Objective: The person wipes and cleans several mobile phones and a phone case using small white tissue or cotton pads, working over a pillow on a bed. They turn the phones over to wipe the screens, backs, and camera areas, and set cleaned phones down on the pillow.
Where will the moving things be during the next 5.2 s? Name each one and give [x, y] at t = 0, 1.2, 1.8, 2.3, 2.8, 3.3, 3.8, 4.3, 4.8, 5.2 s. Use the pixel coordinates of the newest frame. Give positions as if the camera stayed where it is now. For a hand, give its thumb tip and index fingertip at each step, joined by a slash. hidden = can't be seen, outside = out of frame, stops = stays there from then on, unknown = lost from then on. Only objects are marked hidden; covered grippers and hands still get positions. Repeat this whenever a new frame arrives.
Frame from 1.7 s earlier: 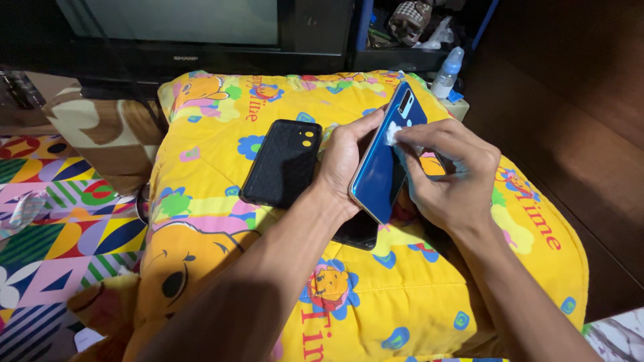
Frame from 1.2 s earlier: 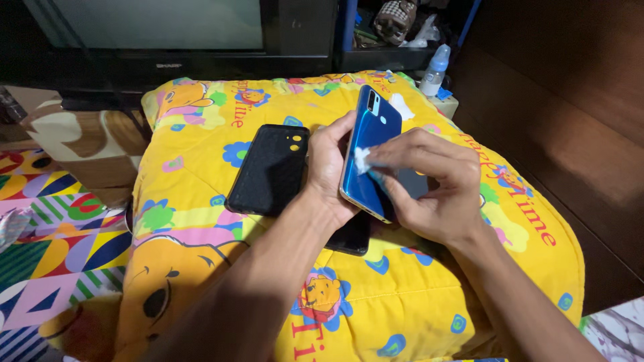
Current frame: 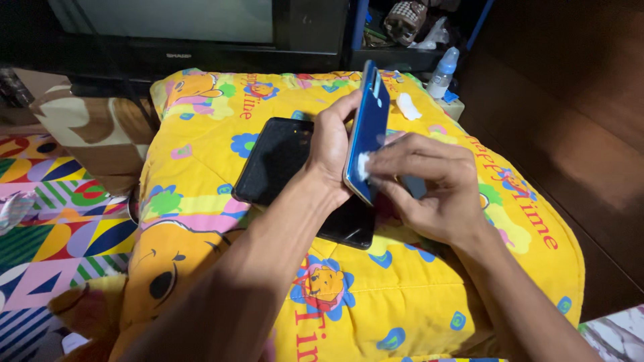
blue smartphone: [367, 133] [376, 138] [356, 126] [393, 146] [388, 147] [371, 136] [387, 148] [404, 162] [410, 169] [398, 153]
small white tissue wad: [364, 165] [386, 139] [394, 144] [430, 111] [422, 113] [388, 167] [405, 129] [445, 109] [455, 99] [431, 114]
left hand: [361, 83]/[382, 98] [351, 96]/[377, 111] [319, 103]/[337, 118] [366, 112]/[384, 127] [359, 116]/[378, 131] [361, 92]/[382, 136] [407, 103]/[423, 107] [428, 123]/[440, 138] [431, 126]/[447, 144] [417, 111]/[442, 128]
right hand: [379, 179]/[373, 164] [402, 153]/[395, 141] [403, 152]/[403, 142] [433, 121]/[435, 110] [425, 126]/[428, 116] [390, 184]/[395, 170] [402, 145]/[408, 142] [440, 116]/[446, 105] [453, 108]/[457, 96] [431, 126]/[434, 117]

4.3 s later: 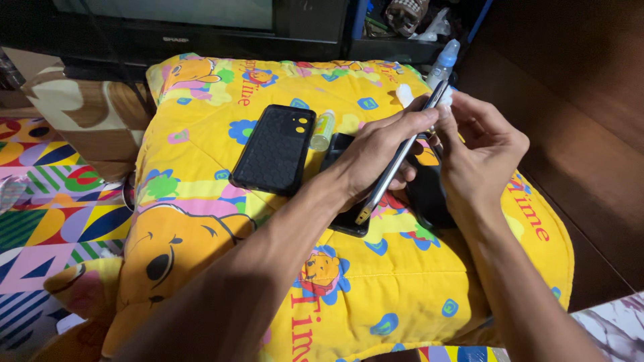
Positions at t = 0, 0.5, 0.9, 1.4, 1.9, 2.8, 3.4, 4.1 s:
blue smartphone: [402, 151] [408, 158] [397, 142] [403, 159] [398, 147] [331, 102] [374, 127] [375, 127]
small white tissue wad: [446, 98] [456, 88] [431, 103] [452, 91] [433, 99] [376, 146] [389, 114] [388, 163]
left hand: [428, 110]/[440, 127] [431, 114]/[446, 134] [417, 98]/[441, 118] [425, 112]/[451, 135] [403, 91]/[432, 118] [283, 59]/[336, 56] [345, 73]/[396, 93] [343, 76]/[396, 85]
right hand: [440, 105]/[446, 94] [454, 96]/[458, 85] [430, 115]/[434, 106] [450, 102]/[459, 89] [435, 106]/[437, 98] [384, 154]/[381, 139] [393, 123]/[395, 110] [400, 174]/[395, 157]

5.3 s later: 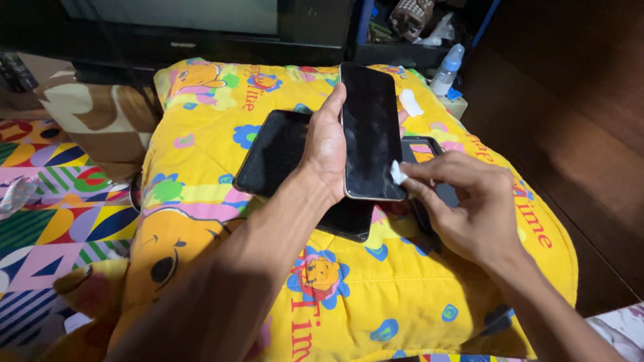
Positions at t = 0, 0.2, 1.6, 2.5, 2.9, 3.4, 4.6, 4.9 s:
blue smartphone: [372, 132] [371, 130] [367, 123] [373, 133] [365, 126] [381, 138] [392, 155] [383, 140]
small white tissue wad: [397, 173] [400, 185] [390, 178] [396, 124] [392, 170] [402, 83] [369, 66] [387, 76]
left hand: [337, 82]/[392, 92] [335, 81]/[392, 89] [333, 74]/[383, 84] [342, 81]/[393, 95] [326, 76]/[378, 81] [353, 87]/[395, 100] [371, 93]/[399, 94] [359, 87]/[407, 97]
right hand: [411, 184]/[407, 166] [414, 197]/[408, 177] [406, 193]/[402, 175] [405, 135]/[407, 124] [401, 181]/[402, 168] [412, 89]/[413, 78] [386, 80]/[381, 65] [403, 85]/[399, 72]

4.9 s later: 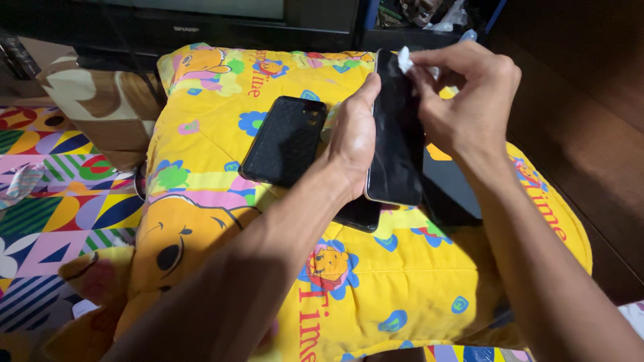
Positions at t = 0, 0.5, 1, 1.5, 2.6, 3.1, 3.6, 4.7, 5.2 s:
blue smartphone: [396, 128] [407, 143] [400, 126] [404, 133] [399, 129] [392, 125] [401, 138] [402, 138] [392, 127]
small white tissue wad: [404, 59] [402, 57] [431, 90] [444, 59] [424, 83] [395, 187] [426, 91] [427, 95] [404, 187]
left hand: [374, 71]/[424, 82] [392, 90]/[427, 100] [379, 68]/[425, 86] [385, 75]/[428, 91] [378, 73]/[420, 86] [364, 69]/[417, 89] [383, 78]/[429, 101] [379, 80]/[428, 105] [363, 74]/[418, 90]
right hand: [420, 70]/[417, 55] [415, 70]/[416, 52] [433, 97]/[435, 88] [456, 63]/[457, 55] [430, 93]/[433, 82] [425, 205]/[402, 189] [442, 103]/[433, 85] [443, 103]/[436, 87] [440, 209]/[409, 189]

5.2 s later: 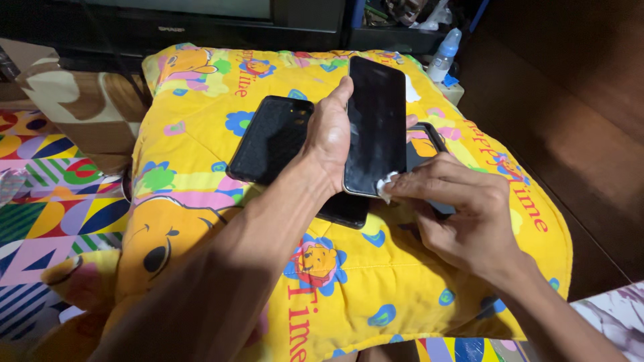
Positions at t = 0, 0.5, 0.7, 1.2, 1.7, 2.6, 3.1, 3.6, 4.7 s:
blue smartphone: [375, 128] [386, 141] [386, 140] [382, 136] [383, 141] [382, 137] [378, 131] [380, 140] [375, 131]
small white tissue wad: [385, 186] [395, 95] [389, 107] [370, 195] [382, 106] [373, 100] [352, 184] [363, 120] [384, 190]
left hand: [344, 77]/[399, 90] [364, 85]/[406, 103] [362, 87]/[403, 105] [354, 84]/[406, 99] [361, 87]/[404, 105] [358, 84]/[405, 101] [350, 81]/[398, 97] [359, 83]/[402, 103] [341, 82]/[395, 94]
right hand: [421, 207]/[390, 188] [412, 105]/[401, 89] [407, 116]/[395, 101] [388, 213]/[375, 197] [403, 118]/[389, 100] [392, 108]/[377, 91] [374, 195]/[357, 184] [385, 130]/[369, 117] [405, 206]/[388, 191]

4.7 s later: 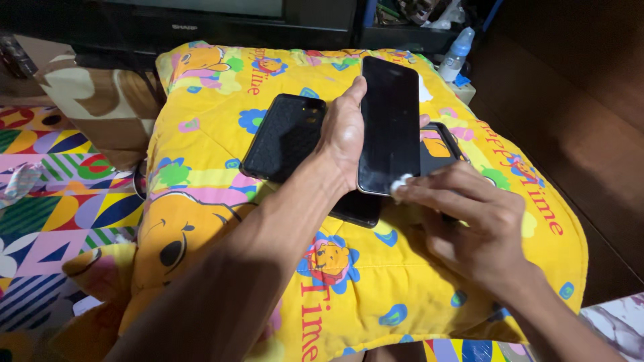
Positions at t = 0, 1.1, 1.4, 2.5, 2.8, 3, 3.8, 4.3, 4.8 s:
blue smartphone: [389, 127] [411, 148] [394, 136] [405, 146] [389, 132] [380, 125] [369, 125] [373, 128] [381, 125]
small white tissue wad: [399, 186] [453, 69] [430, 101] [463, 72] [423, 132] [423, 152] [378, 179] [393, 176] [423, 171]
left hand: [357, 76]/[411, 90] [435, 116]/[414, 94] [414, 98]/[406, 93] [433, 118]/[422, 82] [405, 100]/[373, 72] [391, 90]/[348, 70] [360, 91]/[307, 91] [363, 93]/[308, 92] [368, 91]/[313, 95]
right hand: [421, 203]/[404, 186] [464, 73]/[462, 68] [437, 109]/[437, 99] [467, 82]/[470, 71] [432, 146]/[429, 133] [430, 163]/[428, 148] [379, 196]/[382, 189] [400, 189]/[402, 181] [428, 178]/[436, 167]

